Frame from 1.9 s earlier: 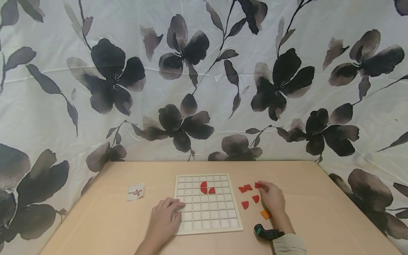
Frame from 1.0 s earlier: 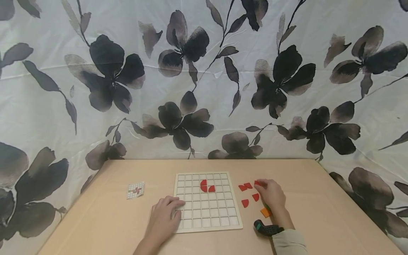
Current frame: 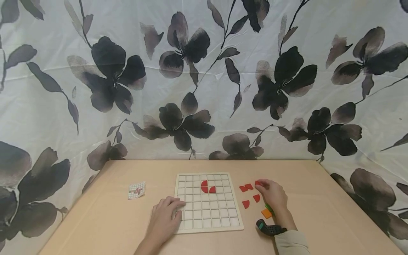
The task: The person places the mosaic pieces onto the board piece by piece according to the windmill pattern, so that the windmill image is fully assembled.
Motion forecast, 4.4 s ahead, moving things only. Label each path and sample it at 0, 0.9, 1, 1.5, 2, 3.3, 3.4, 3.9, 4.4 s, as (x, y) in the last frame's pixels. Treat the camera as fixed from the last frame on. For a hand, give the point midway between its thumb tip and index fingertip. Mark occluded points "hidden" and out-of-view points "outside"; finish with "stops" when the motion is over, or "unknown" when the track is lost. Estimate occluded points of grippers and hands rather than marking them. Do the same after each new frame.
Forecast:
red quarter-circle mosaic piece: (258, 183) (243, 178) (241, 179) (227, 184) (220, 188) stops
right hand: (258, 185) (241, 181) (239, 182) (225, 185) (218, 190) (218, 190) (218, 190) (218, 190) (214, 193)

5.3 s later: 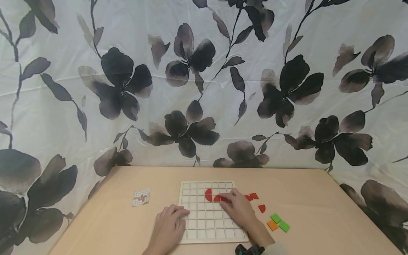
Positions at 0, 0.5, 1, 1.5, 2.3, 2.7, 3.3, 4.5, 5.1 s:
red quarter-circle mosaic piece: (254, 196) (253, 196) (253, 196) (253, 195) (252, 194) (246, 189) (217, 194) (204, 203) (201, 203)
right hand: (219, 201) (231, 191) (253, 195) (253, 197) (253, 196) (244, 191) (214, 196) (201, 206) (200, 205)

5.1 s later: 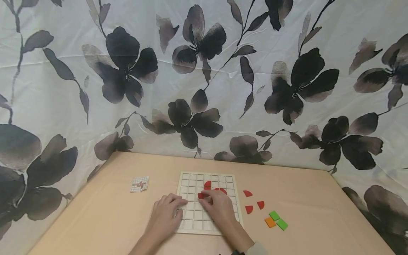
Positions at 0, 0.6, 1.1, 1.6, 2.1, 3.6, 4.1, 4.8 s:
right hand: (199, 198) (199, 198) (199, 198) (199, 198) (200, 197) (245, 194) stops

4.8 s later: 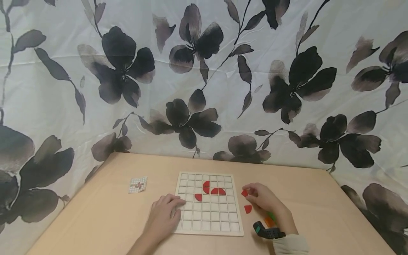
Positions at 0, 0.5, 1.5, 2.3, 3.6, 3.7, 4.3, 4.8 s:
red quarter-circle mosaic piece: (245, 193) (244, 193) (244, 192) (223, 190) (207, 197) stops
right hand: (244, 194) (245, 195) (244, 194) (222, 194) (206, 198) (207, 199) (207, 198) (212, 194)

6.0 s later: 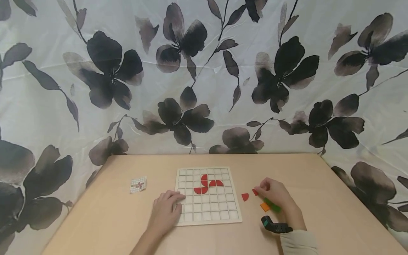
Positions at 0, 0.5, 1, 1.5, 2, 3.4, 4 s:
red quarter-circle mosaic piece: (256, 192) (255, 191) (252, 190) (250, 189) (251, 188) (242, 188) (238, 189)
right hand: (258, 191) (256, 194) (252, 193) (250, 192) (250, 191) (241, 190) (236, 191)

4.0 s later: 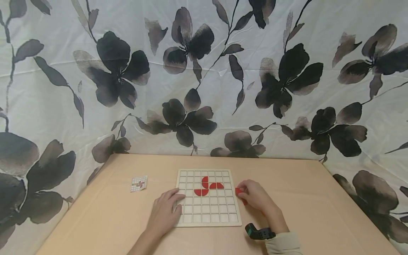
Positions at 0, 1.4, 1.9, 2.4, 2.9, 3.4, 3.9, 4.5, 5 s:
red quarter-circle mosaic piece: (238, 191) (217, 192) (214, 192) stops
right hand: (237, 193) (215, 195) (212, 193) (212, 193) (211, 194) (213, 193) (214, 195) (215, 194) (232, 187)

